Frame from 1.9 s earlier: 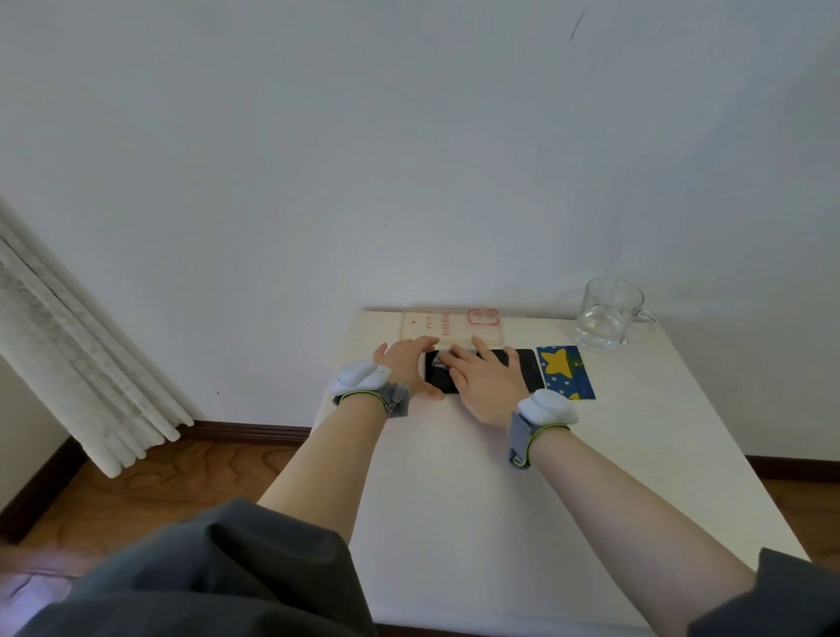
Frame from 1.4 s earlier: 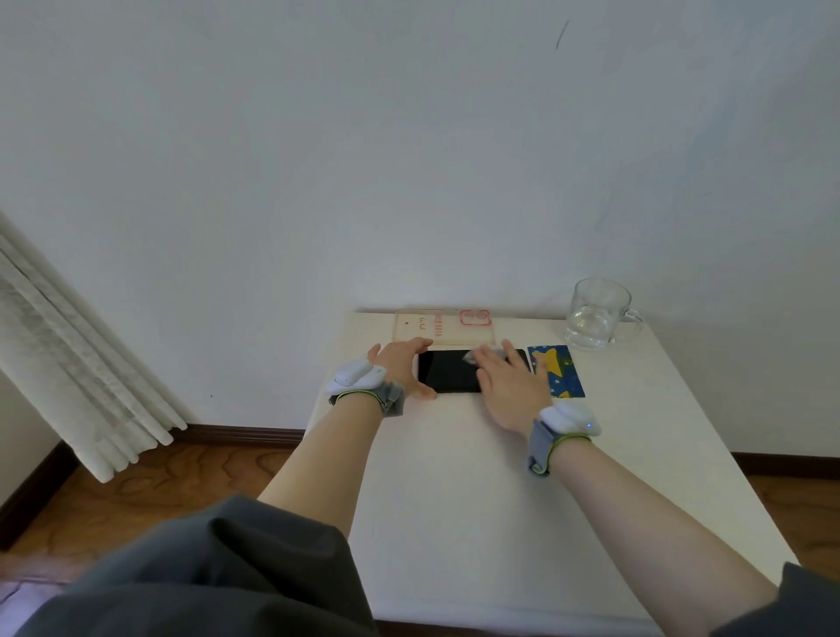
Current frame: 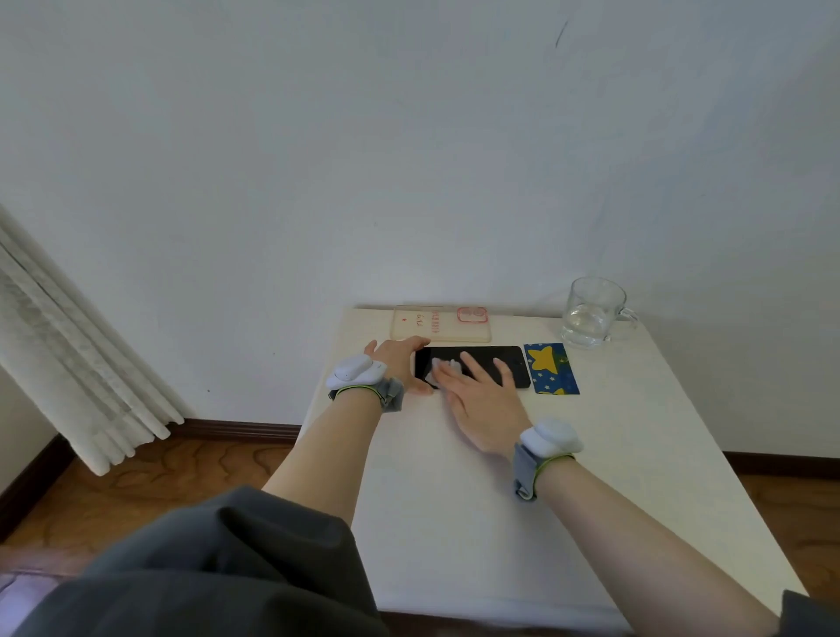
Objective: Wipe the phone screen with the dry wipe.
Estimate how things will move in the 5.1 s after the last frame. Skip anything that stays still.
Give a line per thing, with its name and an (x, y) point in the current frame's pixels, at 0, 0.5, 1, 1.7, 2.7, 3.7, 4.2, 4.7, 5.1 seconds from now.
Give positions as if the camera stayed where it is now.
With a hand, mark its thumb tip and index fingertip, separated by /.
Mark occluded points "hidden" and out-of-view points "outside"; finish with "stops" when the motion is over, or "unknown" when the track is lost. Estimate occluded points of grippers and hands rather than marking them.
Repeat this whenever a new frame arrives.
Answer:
small white dry wipe: (442, 370) (481, 365) (493, 369) (514, 365) (510, 356) (499, 353) (506, 355) (509, 361) (512, 379)
left hand: (432, 386)/(428, 337) (431, 388)/(433, 342) (430, 388)/(433, 342) (431, 387)/(433, 339) (452, 391)/(439, 345) stops
right hand: (452, 385)/(436, 358) (483, 383)/(469, 355) (494, 387)/(482, 358) (514, 383)/(506, 355) (515, 368)/(505, 350) (504, 363)/(497, 344) (515, 365)/(506, 345) (515, 376)/(506, 352) (522, 396)/(511, 368)

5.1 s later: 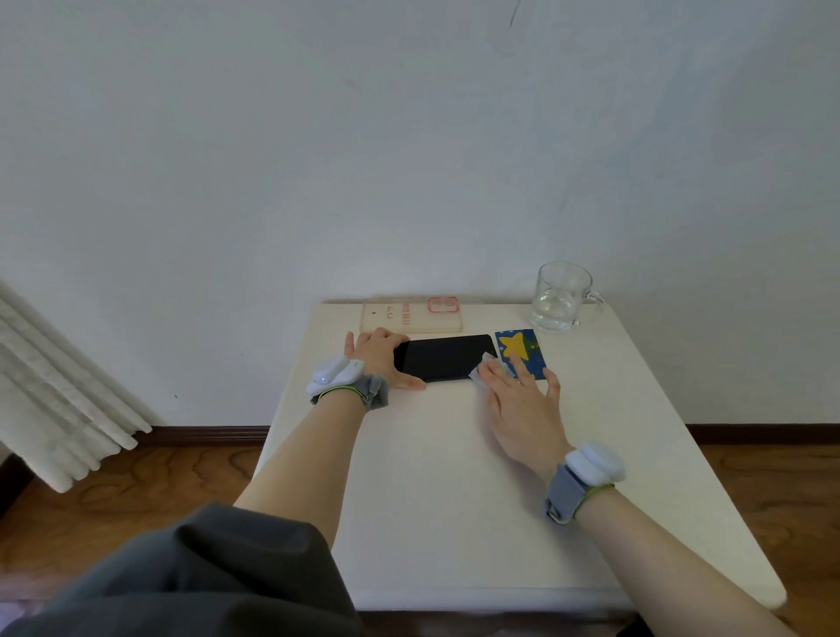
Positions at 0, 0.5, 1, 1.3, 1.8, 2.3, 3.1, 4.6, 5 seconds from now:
small white dry wipe: (483, 368) (479, 364) (420, 351) (463, 344) (398, 347) (408, 366) (476, 364) (417, 366) (487, 347)
left hand: (424, 380)/(409, 334) (424, 382)/(407, 335) (422, 377)/(409, 334) (421, 379)/(394, 319) (393, 371)/(381, 317) (392, 379)/(382, 316) (402, 377)/(387, 324) stops
right hand: (493, 385)/(481, 357) (490, 380)/(478, 354) (421, 364)/(406, 345) (465, 358)/(456, 335) (392, 358)/(382, 338) (416, 376)/(400, 359) (482, 375)/(473, 355) (424, 380)/(409, 358) (489, 363)/(487, 338)

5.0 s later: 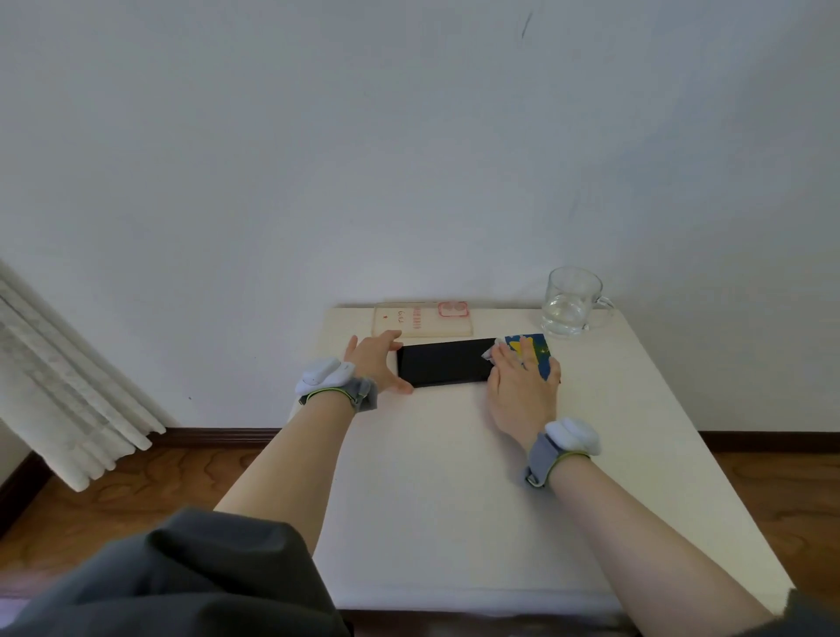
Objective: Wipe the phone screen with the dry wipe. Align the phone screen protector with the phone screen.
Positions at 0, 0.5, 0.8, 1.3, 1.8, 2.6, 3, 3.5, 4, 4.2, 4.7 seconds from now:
small white dry wipe: (495, 351) (407, 351) (459, 350) (403, 363) (442, 359) (475, 339) (414, 339) (385, 344) (362, 385) stops
left hand: (414, 383)/(400, 326) (405, 378)/(396, 313) (409, 385)/(394, 316) (405, 379)/(396, 320) (411, 384)/(394, 322) (417, 364)/(405, 324) (408, 334)/(403, 330) (372, 339)/(380, 324) (346, 386)/(342, 360) (345, 378)/(340, 350) (347, 337)/(350, 326)
right hand: (497, 367)/(494, 342) (404, 362)/(394, 340) (460, 365)/(452, 343) (407, 381)/(393, 358) (441, 376)/(431, 357) (484, 346)/(476, 320) (428, 344)/(413, 320) (391, 337)/(394, 328) (386, 382)/(371, 366) (392, 378)/(369, 366) (423, 342)/(413, 332)

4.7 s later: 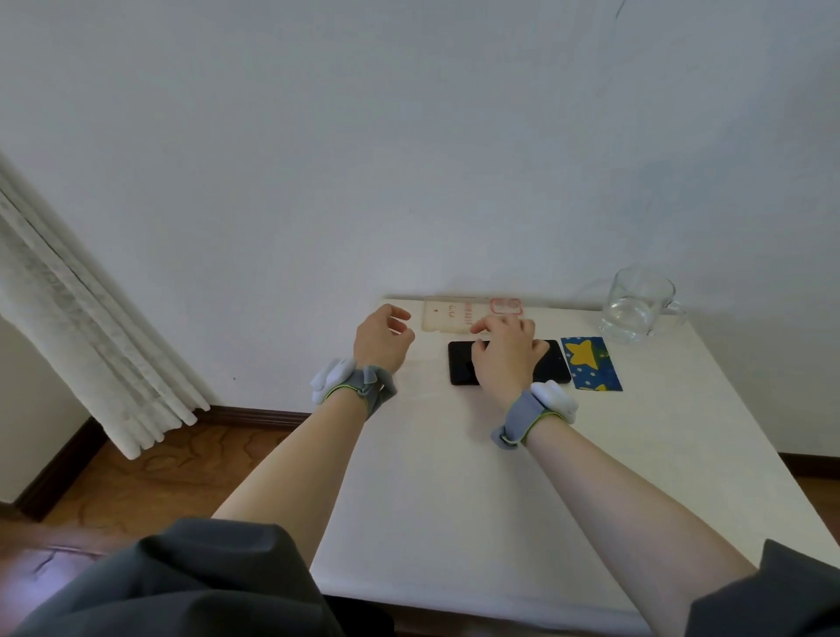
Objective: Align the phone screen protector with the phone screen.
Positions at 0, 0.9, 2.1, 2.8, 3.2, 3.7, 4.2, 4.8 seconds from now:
clear phone screen protector: hidden (512, 323) (512, 323) (513, 322) (513, 322) (512, 319) (510, 319) (511, 277)
left hand: (405, 328)/(408, 317) (460, 323)/(462, 298) (456, 322)/(463, 306) (454, 322)/(461, 308) (453, 324)/(460, 312) (453, 322)/(459, 313) (454, 323)/(460, 314) (455, 287)/(454, 274)
right hand: (483, 338)/(472, 327) (574, 327)/(569, 313) (572, 329)/(566, 316) (583, 333)/(576, 315) (571, 331)/(568, 313) (565, 319)/(560, 303) (559, 315)/(552, 306) (570, 261)/(561, 258)

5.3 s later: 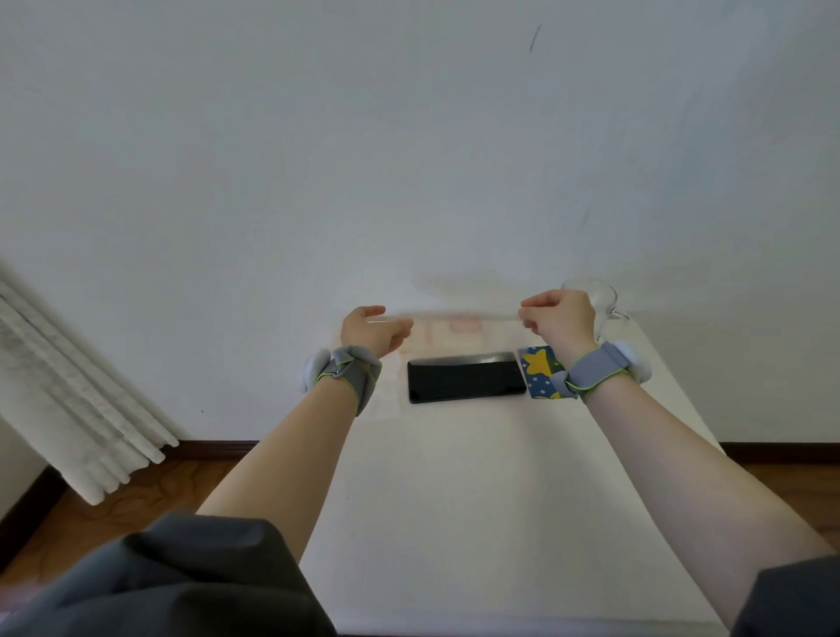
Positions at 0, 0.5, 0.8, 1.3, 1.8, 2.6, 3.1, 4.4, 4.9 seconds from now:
clear phone screen protector: (463, 338) (465, 371) stops
left hand: (411, 322)/(388, 311) (410, 352)/(390, 335) (411, 356)/(392, 337) (411, 358)/(391, 340) (410, 360)/(392, 341) (411, 362)/(399, 347) (410, 363)/(398, 348) (413, 365)/(402, 349) (464, 385)/(446, 349)
right hand: (523, 312)/(520, 308) (516, 348)/(516, 344) (516, 349)/(515, 345) (513, 350)/(511, 347) (513, 351)/(511, 346) (510, 347)/(511, 345) (512, 350)/(511, 348) (514, 353)/(510, 351) (516, 355)/(500, 348)

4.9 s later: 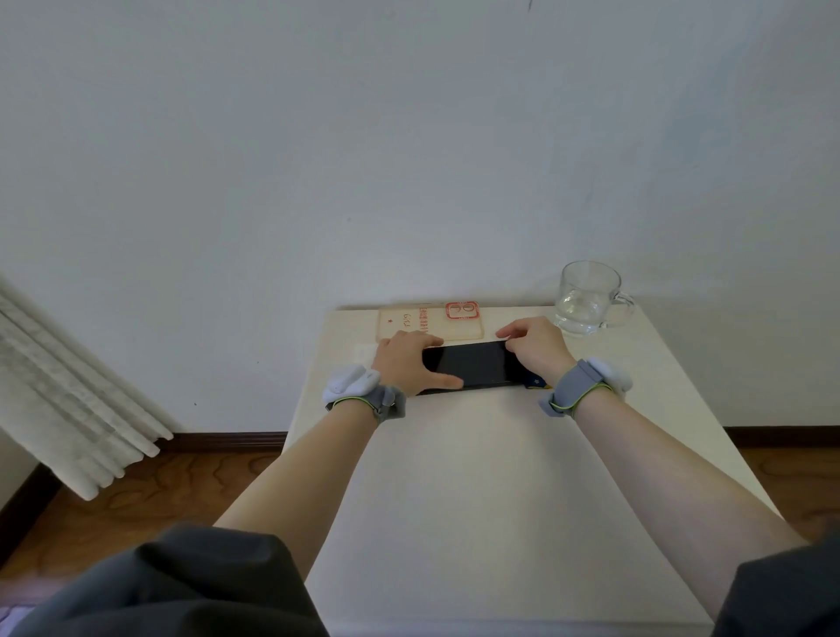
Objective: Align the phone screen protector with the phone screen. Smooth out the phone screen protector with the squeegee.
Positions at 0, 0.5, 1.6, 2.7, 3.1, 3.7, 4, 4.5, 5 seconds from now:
blue squeegee card with yellow star: (534, 378) (534, 378) (534, 378) (534, 378) (534, 378) (534, 378) (558, 355) (571, 350) (514, 356)
left hand: (461, 376)/(442, 338) (462, 388)/(447, 338) (450, 389)/(429, 334) (421, 390)/(410, 323) (428, 391)/(412, 329) (475, 381)/(460, 336) (481, 382)/(468, 340) (472, 376)/(448, 336) (456, 378)/(424, 336)
right hand: (515, 343)/(498, 336) (514, 344)/(499, 337) (531, 338)/(515, 337) (521, 342)/(507, 338) (526, 347)/(517, 338) (530, 356)/(521, 341) (535, 360)/(525, 342) (556, 354)/(560, 315) (500, 348)/(505, 340)

